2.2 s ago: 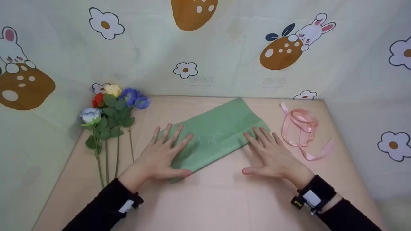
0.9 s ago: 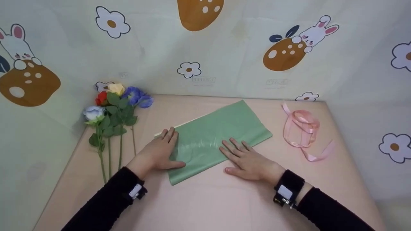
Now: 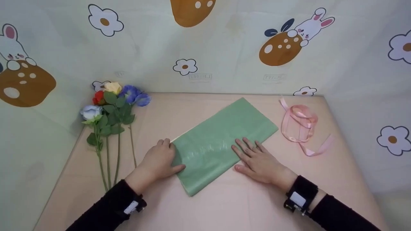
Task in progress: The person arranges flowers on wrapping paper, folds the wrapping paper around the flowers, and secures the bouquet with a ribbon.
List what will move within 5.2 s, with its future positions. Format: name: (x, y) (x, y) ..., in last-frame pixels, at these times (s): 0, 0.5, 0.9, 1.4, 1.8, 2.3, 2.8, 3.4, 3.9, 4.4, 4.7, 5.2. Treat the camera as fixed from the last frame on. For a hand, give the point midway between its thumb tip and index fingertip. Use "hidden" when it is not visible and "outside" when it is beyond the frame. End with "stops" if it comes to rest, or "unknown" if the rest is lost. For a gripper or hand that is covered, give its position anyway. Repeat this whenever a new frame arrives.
green and yellow wrapping paper: (221, 142) (223, 145) (220, 153) (220, 157) (220, 157) (215, 153) (206, 157) (203, 160) (201, 158) (197, 155) (198, 158) (220, 153)
left hand: (175, 160) (179, 173) (199, 171) (201, 182) (204, 186) (190, 169) (175, 154) (176, 147) (179, 151) (178, 143) (189, 135) (232, 153)
right hand: (232, 158) (239, 149) (235, 152) (234, 156) (231, 167) (234, 161) (226, 165) unknown

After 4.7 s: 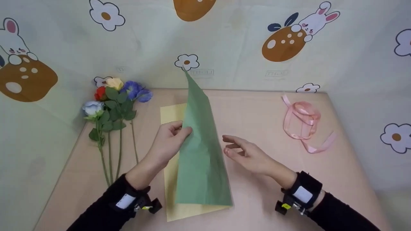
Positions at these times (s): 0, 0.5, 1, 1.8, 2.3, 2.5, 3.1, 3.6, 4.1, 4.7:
green and yellow wrapping paper: (199, 154) (222, 149) (223, 149) (227, 151) (224, 152) (226, 152) (226, 158) (226, 157) (226, 161) (225, 164)
left hand: (191, 131) (233, 149) (228, 165) (199, 153) (201, 154) (202, 154) (198, 171) (195, 158) unknown
right hand: (221, 145) (240, 132) (262, 135) (270, 139) (243, 150) (245, 149) (248, 152) (247, 158) (248, 166) (250, 171)

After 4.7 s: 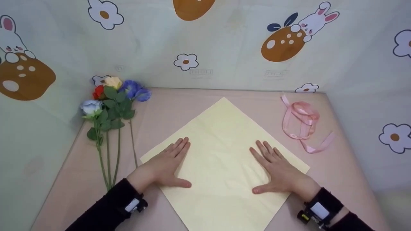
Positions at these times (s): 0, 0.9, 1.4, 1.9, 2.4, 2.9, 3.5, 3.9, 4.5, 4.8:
dark blue flower: (130, 118) (130, 118) (130, 118) (130, 118) (131, 119) (138, 113) (187, 117) (208, 117) (220, 117) (219, 119)

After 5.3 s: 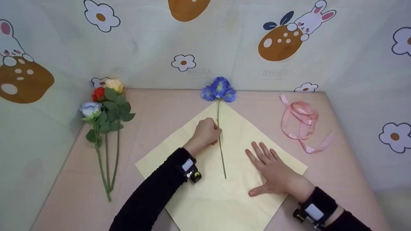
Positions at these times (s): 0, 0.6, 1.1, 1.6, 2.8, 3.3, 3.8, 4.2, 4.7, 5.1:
yellow rose: (119, 125) (119, 125) (119, 125) (119, 125) (126, 123) (145, 111) (187, 107) (214, 125) stops
left hand: (217, 135) (217, 135) (214, 133) (147, 120) (129, 142) (151, 122) (195, 132) (214, 147) stops

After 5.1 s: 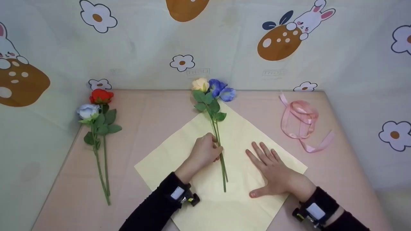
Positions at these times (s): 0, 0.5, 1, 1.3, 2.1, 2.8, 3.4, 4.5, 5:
red rose: (105, 134) (105, 134) (105, 134) (105, 134) (104, 135) (109, 132) (119, 115) (231, 123) (231, 129)
left hand: (217, 147) (216, 145) (216, 143) (201, 129) (99, 141) (107, 144) (122, 122) (227, 139) (227, 140)

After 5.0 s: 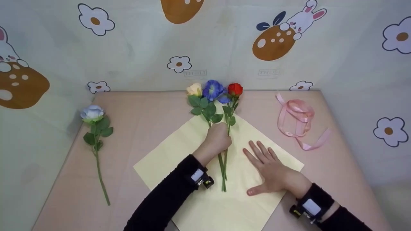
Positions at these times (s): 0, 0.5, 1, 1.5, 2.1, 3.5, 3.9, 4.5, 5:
pale blue rose: (96, 147) (96, 147) (96, 147) (96, 147) (96, 147) (108, 132) (159, 120) (214, 124) (221, 125)
left hand: (224, 140) (227, 140) (223, 140) (225, 140) (137, 124) (105, 131) (158, 119) (212, 125) (219, 122)

